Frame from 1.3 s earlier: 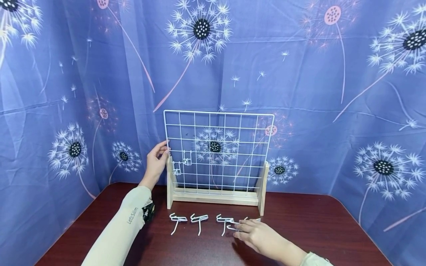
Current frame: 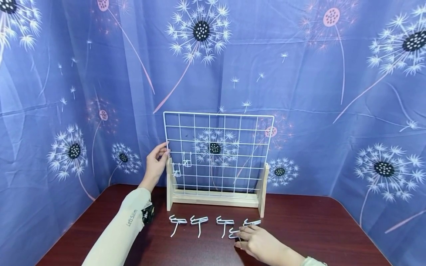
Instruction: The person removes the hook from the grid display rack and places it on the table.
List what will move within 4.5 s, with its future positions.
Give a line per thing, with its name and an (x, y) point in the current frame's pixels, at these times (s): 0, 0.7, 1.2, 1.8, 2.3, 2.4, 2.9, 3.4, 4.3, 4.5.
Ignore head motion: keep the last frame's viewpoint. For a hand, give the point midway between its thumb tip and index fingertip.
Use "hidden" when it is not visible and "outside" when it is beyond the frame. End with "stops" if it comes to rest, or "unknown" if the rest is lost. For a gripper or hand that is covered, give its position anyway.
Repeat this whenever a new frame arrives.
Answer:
right hand: (240, 245) (239, 249) (241, 251) (240, 249) (229, 232) (228, 227) (222, 202) (210, 183) (195, 166) (192, 165)

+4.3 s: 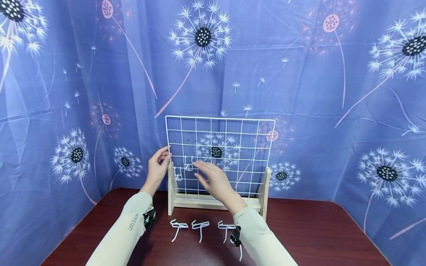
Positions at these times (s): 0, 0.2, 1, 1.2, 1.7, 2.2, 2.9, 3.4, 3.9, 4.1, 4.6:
white metal hook: (188, 165) (188, 165) (187, 164) (187, 163) (187, 164) (187, 163) (190, 158) (192, 160) (195, 162) (195, 164) (199, 173)
right hand: (196, 169) (193, 168) (186, 168) (185, 168) (186, 169) (186, 168) (188, 164) (191, 166) (194, 170) (194, 172) (199, 184)

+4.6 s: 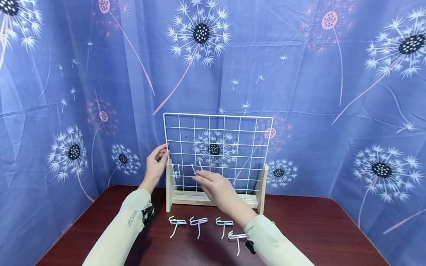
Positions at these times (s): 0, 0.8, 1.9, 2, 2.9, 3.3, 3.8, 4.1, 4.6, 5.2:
white metal hook: (198, 171) (203, 191) (210, 209) (211, 212) (209, 228) (207, 231) (206, 234) stops
right hand: (198, 181) (205, 203) (214, 221) (214, 222) (214, 237) (212, 241) (211, 244) (210, 246) (211, 253) (209, 253)

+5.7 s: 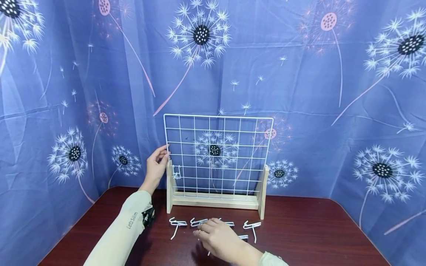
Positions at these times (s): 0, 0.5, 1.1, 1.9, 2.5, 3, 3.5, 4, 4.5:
right hand: (199, 237) (191, 212) (184, 187) (179, 177) (176, 178) (175, 178) (177, 178) (177, 174) (183, 176)

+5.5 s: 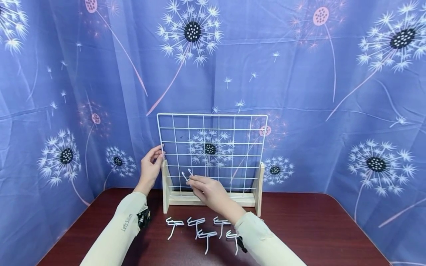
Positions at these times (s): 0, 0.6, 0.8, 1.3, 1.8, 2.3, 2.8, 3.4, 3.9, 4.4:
white metal hook: (188, 178) (200, 191) (202, 195) (210, 205) (218, 217) (222, 230) (219, 245) (218, 250) stops
right hand: (191, 185) (204, 201) (207, 205) (216, 216) (226, 228) (228, 243) (227, 256) (227, 265) (223, 265) outside

